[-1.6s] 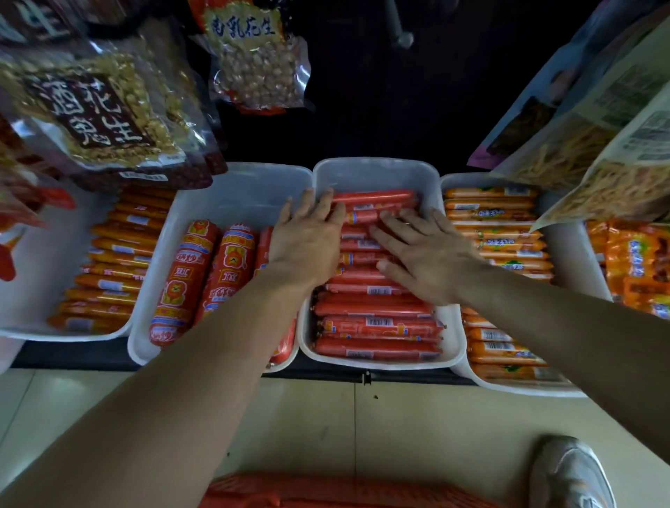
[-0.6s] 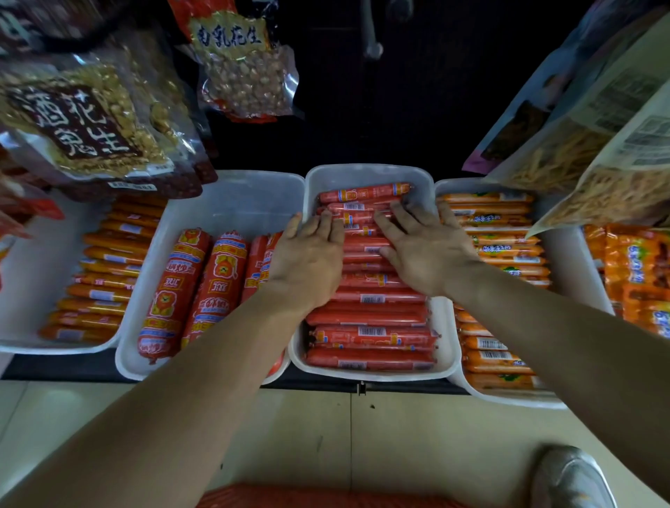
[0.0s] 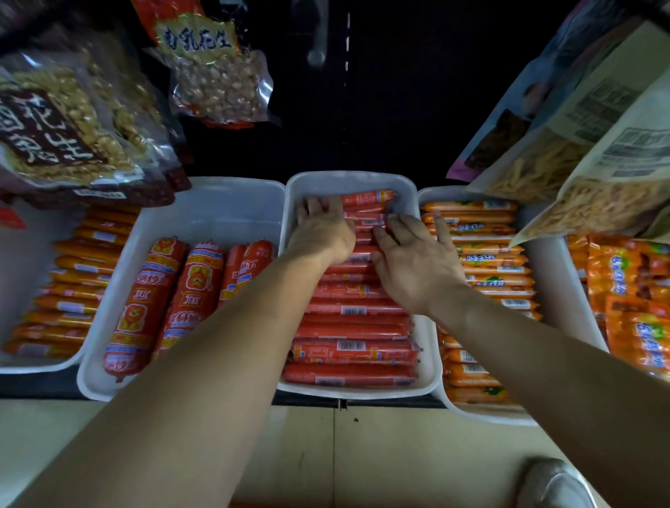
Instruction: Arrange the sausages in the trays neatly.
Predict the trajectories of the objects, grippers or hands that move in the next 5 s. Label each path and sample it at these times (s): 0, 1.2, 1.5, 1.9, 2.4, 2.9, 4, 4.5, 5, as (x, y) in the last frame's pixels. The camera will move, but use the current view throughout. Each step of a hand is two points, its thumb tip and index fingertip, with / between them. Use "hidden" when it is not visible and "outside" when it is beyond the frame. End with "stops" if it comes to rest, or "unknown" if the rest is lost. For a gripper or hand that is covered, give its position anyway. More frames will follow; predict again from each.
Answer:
bunch of thin red sausages: (353, 293) (360, 296) (352, 297) (346, 299) (347, 300) (348, 296) (347, 292) (340, 297) (340, 297)
thin red sausage: hidden hidden hidden hidden hidden hidden hidden (319, 361) (331, 373)
left hand: (349, 219)/(330, 187) (335, 272)/(324, 234) (328, 272)/(329, 223) (326, 315)/(331, 271) (328, 277)/(320, 235) (312, 247)/(326, 199) (325, 226)/(330, 183) (278, 313)/(292, 279) (274, 364)/(283, 326)
right hand: (374, 248)/(379, 219) (366, 262)/(373, 233) (357, 266)/(345, 227) (351, 366)/(339, 298) (356, 256)/(364, 224) (358, 240)/(356, 196) (358, 234)/(365, 193) (342, 381)/(343, 361) (340, 394)/(346, 364)

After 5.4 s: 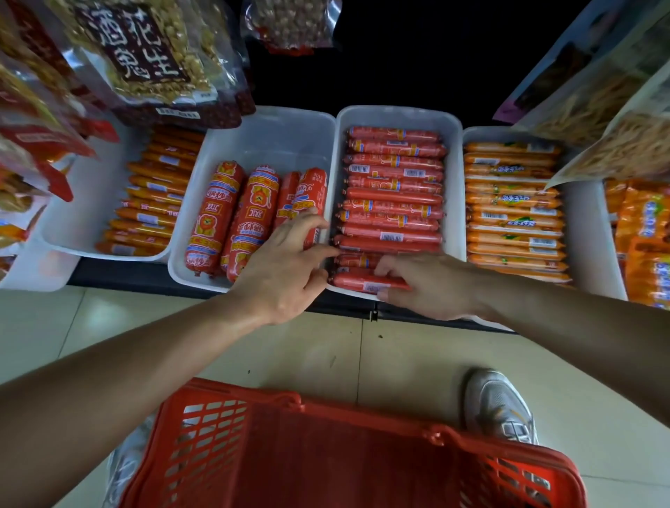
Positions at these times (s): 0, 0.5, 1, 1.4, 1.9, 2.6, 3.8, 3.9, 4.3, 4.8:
bunch of thin red sausages: (392, 207) (392, 207) (404, 214) (401, 213) (402, 211) (403, 212) (389, 212) (385, 215) (378, 208) (381, 205)
thin red sausage: (377, 284) (385, 161) (397, 160) (398, 153) (398, 144) (396, 151) hidden hidden hidden hidden
left hand: (326, 269)/(333, 248) (340, 214)/(348, 193) (400, 154)/(350, 129) (397, 145)/(361, 131) (383, 141)/(373, 127) (384, 142)/(359, 127) (308, 232)/(314, 191) (315, 227)/(316, 180) (321, 229)/(331, 197) (320, 229)/(329, 196)
right hand: (376, 292)/(376, 280) (406, 181)/(398, 145) (416, 174)/(417, 137) (415, 159)/(422, 142) (425, 157)/(425, 147) (428, 165)/(421, 146) (347, 207)/(334, 177) (343, 210)/(332, 189) (348, 233)/(338, 213) (348, 240)/(329, 229)

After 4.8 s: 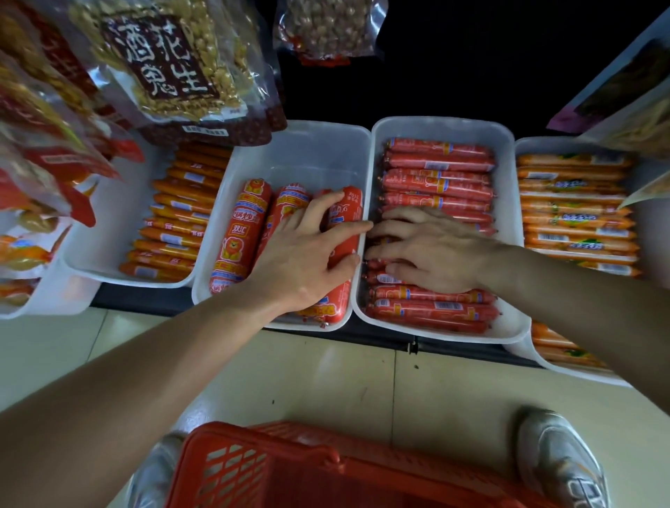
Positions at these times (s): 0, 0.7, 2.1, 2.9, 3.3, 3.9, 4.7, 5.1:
left hand: (357, 255)/(367, 217) (356, 255)/(368, 217) (354, 255)/(366, 218) (357, 253)/(366, 217) (377, 229)/(376, 210) (409, 182)/(405, 132) (425, 185)/(423, 134) (398, 195)/(391, 131)
right hand: (387, 266)/(364, 251) (385, 286)/(372, 268) (378, 301)/(372, 310) (396, 224)/(401, 168) (432, 191)/(418, 158) (466, 164)/(460, 134) (438, 186)/(455, 136) (449, 215)/(463, 157)

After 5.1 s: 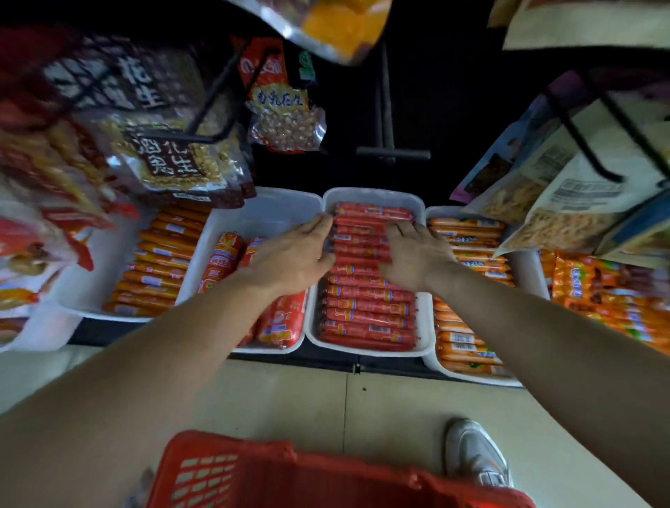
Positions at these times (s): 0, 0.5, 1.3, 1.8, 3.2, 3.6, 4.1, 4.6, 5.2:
thick red sausage with cartoon label: (219, 265) (219, 265) (219, 265) (219, 265) (200, 276) (198, 280) (190, 281) (186, 280) (175, 266)
thick red sausage with cartoon label: (249, 260) (249, 260) (249, 260) (249, 260) (246, 276) (256, 278) (257, 279) (253, 292) (251, 290)
left hand: (337, 249)/(332, 204) (214, 335)/(209, 281) (238, 322)/(246, 277) (226, 305)/(226, 272) (206, 288)/(215, 275) (200, 270)/(205, 251) (203, 277)/(204, 253) (218, 285)/(214, 254) (236, 284)/(223, 248)
right hand: (376, 262)/(386, 221) (270, 343)/(276, 290) (258, 315)/(283, 270) (251, 324)/(288, 270) (223, 282)/(243, 238) (229, 246)/(253, 226) (232, 256)/(244, 228) (218, 267)/(242, 241) (230, 253)/(241, 228)

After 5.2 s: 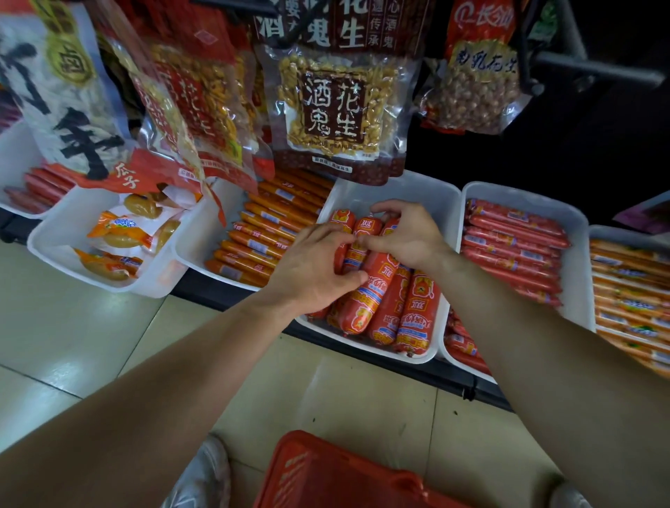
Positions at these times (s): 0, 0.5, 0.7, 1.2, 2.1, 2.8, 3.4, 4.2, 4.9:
thick red sausage with cartoon label: (372, 281) (365, 255) (338, 234) (355, 244) (358, 239) (334, 236) (334, 247) (332, 257) (332, 257)
thick red sausage: (392, 304) (392, 304) (392, 304) (392, 304) (402, 301) (367, 286) (371, 295) (385, 281) (385, 295)
thick red sausage with cartoon label: (419, 306) (419, 306) (433, 294) (379, 279) (373, 280) (373, 280) (349, 277) (354, 273) (354, 280)
thick red sausage: hidden hidden hidden (418, 313) (418, 313) (400, 319) (403, 316) (427, 275) (416, 302)
left hand: (368, 273)/(354, 229) (376, 274)/(345, 249) (348, 251)/(316, 224) (364, 257)/(356, 213) (362, 257)/(351, 209) (337, 255)/(326, 210) (340, 270)/(322, 230) (332, 270)/(322, 235) (324, 255)/(328, 237)
right hand: (358, 234)/(369, 209) (408, 251)/(423, 236) (404, 250)/(416, 225) (380, 218)/(395, 206) (388, 254)/(400, 218) (355, 288)/(391, 226) (356, 274)/(367, 218) (351, 304)/(352, 254) (349, 217)/(362, 212)

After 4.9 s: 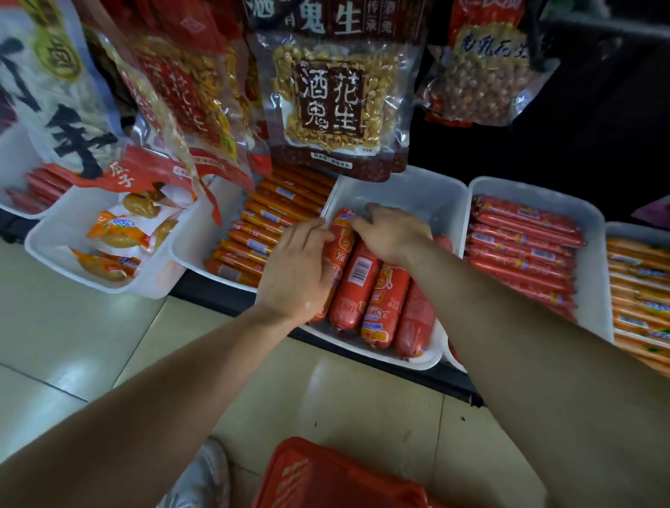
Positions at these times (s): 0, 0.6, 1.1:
left hand: (324, 254)/(328, 236) (336, 260)/(327, 239) (337, 263)/(328, 237)
right hand: (350, 215)/(364, 210) (359, 232)/(388, 223) (349, 242)/(362, 210)

